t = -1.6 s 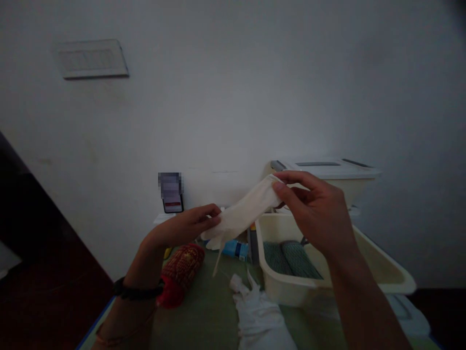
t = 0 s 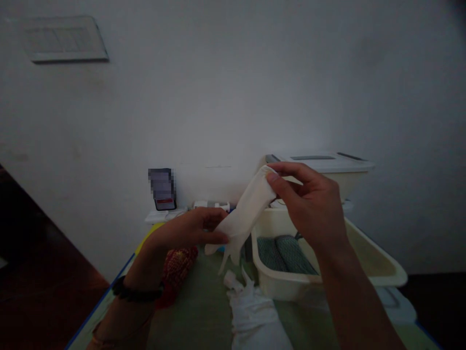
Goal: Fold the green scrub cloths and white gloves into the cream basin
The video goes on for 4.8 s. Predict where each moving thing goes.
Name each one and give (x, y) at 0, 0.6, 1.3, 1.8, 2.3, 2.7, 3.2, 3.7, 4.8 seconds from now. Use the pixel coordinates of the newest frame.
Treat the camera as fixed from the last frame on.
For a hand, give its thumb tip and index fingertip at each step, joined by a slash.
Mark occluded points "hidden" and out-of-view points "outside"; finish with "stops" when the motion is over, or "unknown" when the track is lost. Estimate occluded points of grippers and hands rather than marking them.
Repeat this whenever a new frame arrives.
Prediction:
white rubber glove: (241, 218) (239, 220) (241, 218) (243, 216) (237, 240) (240, 253) (232, 248) (236, 250) (233, 251)
left hand: (231, 243)/(231, 234) (223, 251)/(224, 245) (215, 254)/(221, 247) (214, 253)/(218, 229) (238, 228)/(234, 212) (233, 215)/(229, 210) (223, 207)/(221, 206) (229, 221)/(221, 207) (227, 219)/(222, 207)
right hand: (269, 174)/(265, 170) (269, 176)/(265, 172) (271, 174)/(269, 170) (272, 174)/(270, 169) (245, 199)/(239, 194) (236, 212)/(231, 200) (238, 209)/(240, 201) (242, 200)/(243, 201) (239, 202)/(239, 202)

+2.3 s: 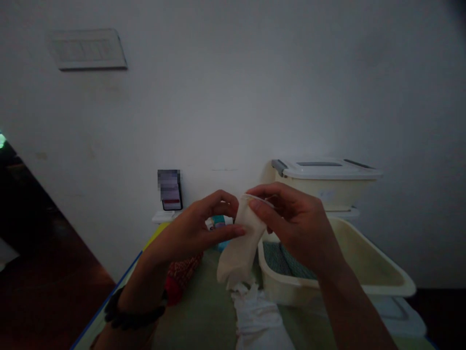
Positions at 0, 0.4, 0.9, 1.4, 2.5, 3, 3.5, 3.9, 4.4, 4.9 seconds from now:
white rubber glove: (242, 242) (245, 255) (238, 250) (241, 252) (238, 252) (236, 254) (235, 255) (235, 258) (233, 254) (231, 254)
left hand: (243, 231)/(240, 215) (239, 219)/(235, 213) (229, 210)/(228, 209) (235, 224)/(228, 211) (233, 222)/(228, 210) (231, 217)/(224, 210) (229, 217)/(222, 211) (232, 220)/(227, 214) (229, 217)/(224, 214) (231, 217)/(231, 214)
right hand: (251, 204)/(245, 199) (241, 215)/(238, 204) (244, 213)/(246, 205) (248, 204)/(248, 206) (245, 206)/(245, 206) (243, 210)/(243, 212) (241, 213)/(241, 214) (239, 213)/(238, 214) (237, 218)/(239, 212) (235, 219)/(238, 206)

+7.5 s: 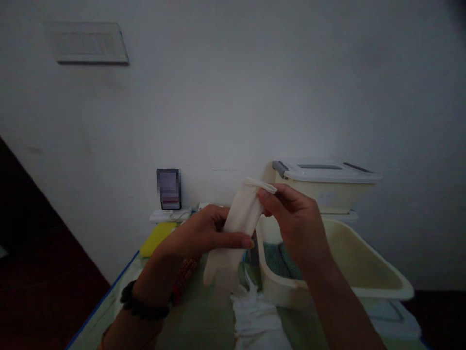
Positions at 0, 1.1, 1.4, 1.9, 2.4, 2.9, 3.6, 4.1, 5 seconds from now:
white rubber glove: (235, 232) (254, 218) (262, 216) (268, 215) (268, 205) (267, 209) (258, 232) (255, 229) (246, 227)
left hand: (253, 246)/(246, 245) (243, 256)/(243, 242) (243, 248)/(249, 233) (236, 266)/(245, 242) (234, 236)/(233, 241) (232, 245)/(239, 218) (244, 240)/(248, 235) (250, 258)/(256, 235) (253, 231)/(248, 247)
right hand: (257, 192)/(256, 201) (311, 175)/(309, 167) (325, 174)/(322, 167) (335, 169)/(334, 168) (328, 167)/(325, 164) (289, 171)/(283, 172) (290, 174)/(278, 174) (284, 175)/(278, 179) (279, 181)/(276, 182)

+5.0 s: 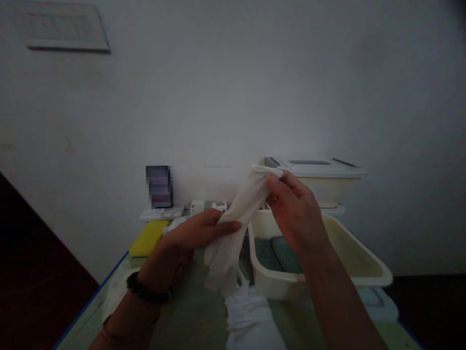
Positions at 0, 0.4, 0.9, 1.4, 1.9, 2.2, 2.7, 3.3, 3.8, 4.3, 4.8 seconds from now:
white rubber glove: (234, 223) (224, 220) (220, 205) (207, 196) (202, 198) (210, 203) (208, 202) (189, 201) (161, 202) (173, 204) (195, 208)
left hand: (242, 227)/(238, 243) (226, 206)/(233, 214) (209, 189)/(224, 177) (195, 174)/(199, 157) (189, 190)/(194, 188) (209, 218)/(216, 199) (201, 182)/(214, 179) (180, 172)/(192, 160) (157, 174)/(178, 165) (170, 174)/(187, 170) (194, 187)/(199, 184)
right hand: (266, 176)/(263, 177) (250, 204)/(245, 199) (250, 223)/(236, 220) (241, 225)/(225, 218) (256, 200)/(249, 195) (259, 190)/(256, 182) (240, 231)/(228, 228) (217, 238)/(202, 234) (215, 255)/(201, 235) (212, 251)/(203, 234) (216, 217)/(215, 204)

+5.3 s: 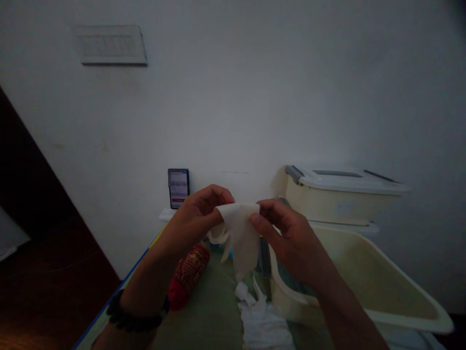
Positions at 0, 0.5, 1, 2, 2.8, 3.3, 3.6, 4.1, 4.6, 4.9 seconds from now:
white rubber glove: (241, 232) (252, 248) (252, 245) (244, 231) (245, 233) (247, 242) (252, 241) (249, 235) (253, 232) (253, 229)
left hand: (238, 210)/(232, 206) (238, 218)/(237, 215) (241, 213)/(240, 212) (233, 204)/(222, 200) (234, 209)/(223, 204) (238, 207)/(233, 204) (236, 201)/(245, 215) (243, 213)/(242, 209) (245, 213)/(241, 208) (243, 210)/(237, 205)
right hand: (249, 216)/(249, 221) (257, 220)/(253, 229) (264, 220)/(265, 241) (259, 223)/(259, 225) (258, 230)/(255, 223) (261, 224)/(256, 228) (263, 219)/(259, 225) (265, 213)/(259, 221) (265, 210)/(262, 214) (266, 210)/(265, 213)

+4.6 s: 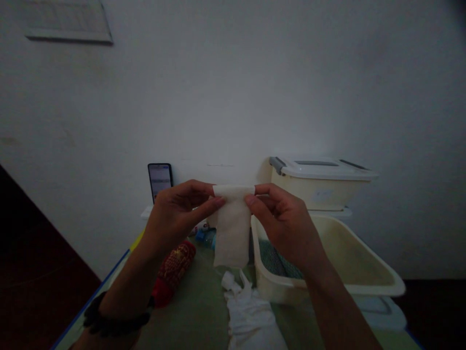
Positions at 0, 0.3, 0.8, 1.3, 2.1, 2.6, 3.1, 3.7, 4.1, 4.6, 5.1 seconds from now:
white rubber glove: (232, 222) (231, 218) (225, 218) (222, 220) (238, 205) (236, 205) (243, 209) (243, 209) (245, 214) (237, 219) (225, 220)
left hand: (224, 203)/(219, 198) (221, 200)/(215, 195) (219, 194)/(211, 190) (227, 217)/(217, 180) (236, 240)/(217, 166) (233, 230)/(226, 188) (249, 238)/(253, 211) (244, 226)/(250, 210) (230, 206)/(230, 194) (210, 187)/(221, 188) (214, 185)/(223, 185)
right hand: (244, 198)/(242, 203) (245, 198)/(245, 202) (236, 205)/(239, 201) (240, 201)/(242, 197) (257, 188)/(262, 182) (256, 187)/(257, 190) (260, 184)/(266, 186) (265, 180)/(263, 186) (259, 185)/(259, 186) (250, 192)/(249, 191) (243, 197)/(241, 196)

